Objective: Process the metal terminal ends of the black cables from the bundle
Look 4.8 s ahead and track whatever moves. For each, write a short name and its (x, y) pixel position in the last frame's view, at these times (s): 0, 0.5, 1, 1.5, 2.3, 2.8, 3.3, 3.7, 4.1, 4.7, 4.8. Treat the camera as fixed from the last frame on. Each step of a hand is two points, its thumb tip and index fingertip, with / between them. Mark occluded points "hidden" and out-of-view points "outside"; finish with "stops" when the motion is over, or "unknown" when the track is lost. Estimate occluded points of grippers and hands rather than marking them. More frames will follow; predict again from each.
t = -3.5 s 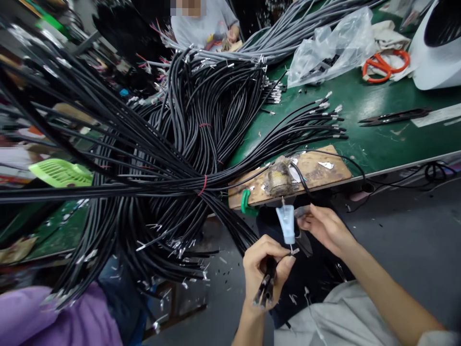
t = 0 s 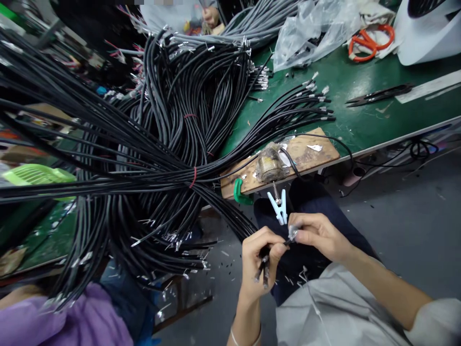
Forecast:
left hand: (286, 243)/(289, 252) (282, 236)/(281, 238) (287, 241)/(290, 242) (290, 245)/(290, 242) (289, 251)/(286, 267) (287, 245)/(284, 251) (281, 242)/(278, 250) (276, 244)/(280, 253) (288, 249)/(284, 255) (285, 232)/(280, 238) (284, 231)/(281, 238)
right hand: (291, 235)/(291, 240) (276, 191)/(271, 209) (300, 197)/(294, 205) (292, 231)/(294, 238) (291, 237)/(289, 242) (290, 239)/(289, 242) (286, 232)/(287, 232) (289, 238)/(284, 230) (288, 238)/(295, 249) (278, 193)/(270, 209) (281, 191)/(271, 209)

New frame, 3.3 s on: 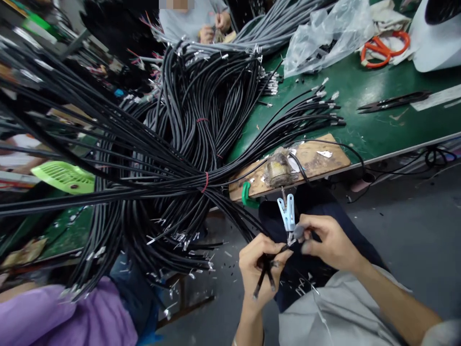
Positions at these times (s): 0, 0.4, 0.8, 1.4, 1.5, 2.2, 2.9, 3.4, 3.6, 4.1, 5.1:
left hand: (288, 249)/(285, 257) (282, 250)/(287, 260) (295, 257)/(291, 262) (292, 238)/(287, 245) (291, 238)/(288, 244) (300, 254)/(303, 252) (295, 245)/(301, 253) (298, 246)/(302, 266) (300, 248)/(300, 267) (300, 257)/(300, 259) (289, 240)/(291, 246)
right hand: (293, 238)/(294, 239) (296, 244)/(291, 236) (295, 244)/(302, 257) (286, 199)/(278, 214) (289, 197)/(279, 215) (305, 245)/(306, 246) (304, 232)/(301, 235) (305, 244)/(300, 235) (303, 239)/(305, 241) (307, 247)/(304, 251) (298, 193)/(288, 217)

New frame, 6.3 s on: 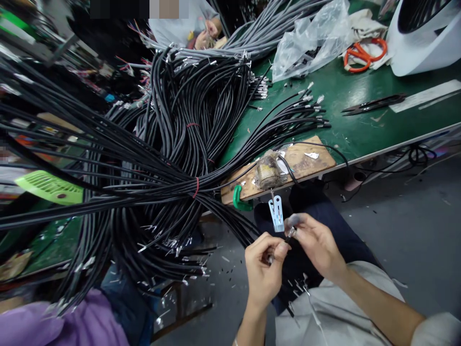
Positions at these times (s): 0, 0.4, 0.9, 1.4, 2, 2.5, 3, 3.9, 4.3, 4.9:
left hand: (284, 242)/(288, 252) (293, 245)/(296, 258) (287, 249)/(285, 264) (281, 246)/(284, 257) (273, 245)/(279, 266) (267, 238)/(276, 253) (280, 255)/(282, 267) (278, 240)/(279, 250) (296, 241)/(294, 239) (287, 240)/(288, 246)
right hand: (291, 232)/(289, 224) (294, 221)/(292, 218) (288, 235)/(291, 242) (290, 236)/(292, 232) (288, 239)/(287, 224) (291, 253)/(289, 233) (289, 250)/(289, 266) (287, 197)/(274, 215) (291, 242)/(293, 239) (289, 230)/(290, 243)

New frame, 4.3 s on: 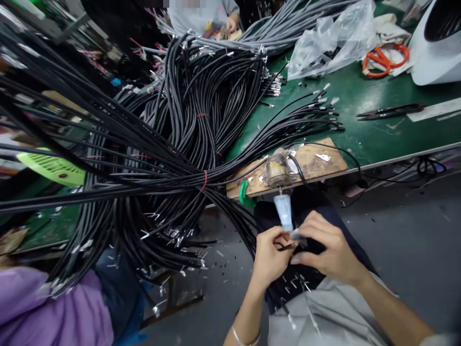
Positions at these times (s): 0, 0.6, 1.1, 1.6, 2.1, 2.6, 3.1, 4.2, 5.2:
left hand: (299, 243)/(297, 241) (292, 241)/(292, 247) (286, 241)/(289, 264) (292, 244)/(293, 267) (290, 249)/(285, 260) (291, 250)/(289, 255) (285, 239)/(282, 245) (239, 178)/(239, 171) (248, 170)/(249, 154)
right hand: (295, 243)/(298, 241) (295, 231)/(295, 244) (297, 230)/(293, 229) (299, 230)/(296, 215) (291, 239)/(296, 233) (291, 230)/(289, 222) (285, 195)/(274, 212) (256, 279)/(250, 240) (322, 101)/(316, 98)

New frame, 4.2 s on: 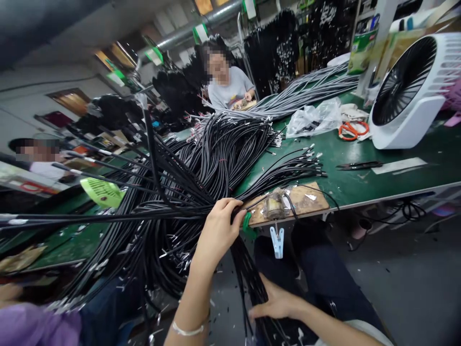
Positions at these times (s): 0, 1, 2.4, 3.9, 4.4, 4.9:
bundle of black cables with red tie: (216, 213) (220, 211) (221, 214) (221, 212) (226, 210) (226, 211)
left hand: (244, 209)/(245, 203) (252, 203)/(253, 190) (251, 202)/(253, 190) (250, 201)/(252, 190) (253, 201)/(252, 190) (256, 200)/(251, 190)
right hand: (250, 319)/(247, 275) (308, 155)/(305, 151) (343, 146)/(342, 159) (330, 133)/(329, 142) unknown

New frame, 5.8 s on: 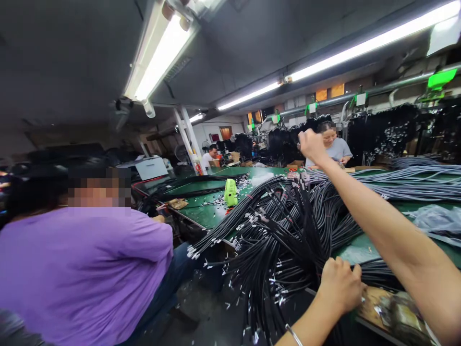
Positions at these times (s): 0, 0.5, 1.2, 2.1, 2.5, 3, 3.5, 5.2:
bundle of black cables with red tie: (328, 274) (330, 274) (331, 275) (330, 272) (328, 274) (322, 272) (322, 273) (336, 236)
left hand: (370, 288)/(356, 273) (370, 288)/(355, 274) (370, 287)/(355, 274) (373, 286)/(355, 273) (369, 286)/(354, 274) (362, 287)/(357, 267) (361, 286)/(357, 269) (346, 256)/(352, 223)
right hand: (297, 136)/(299, 140) (291, 174)/(299, 177) (310, 133)/(312, 144) (264, 168)/(279, 176) (237, 204)/(261, 205) (342, 179)/(342, 195) (437, 248)/(436, 241) outside/(419, 317)

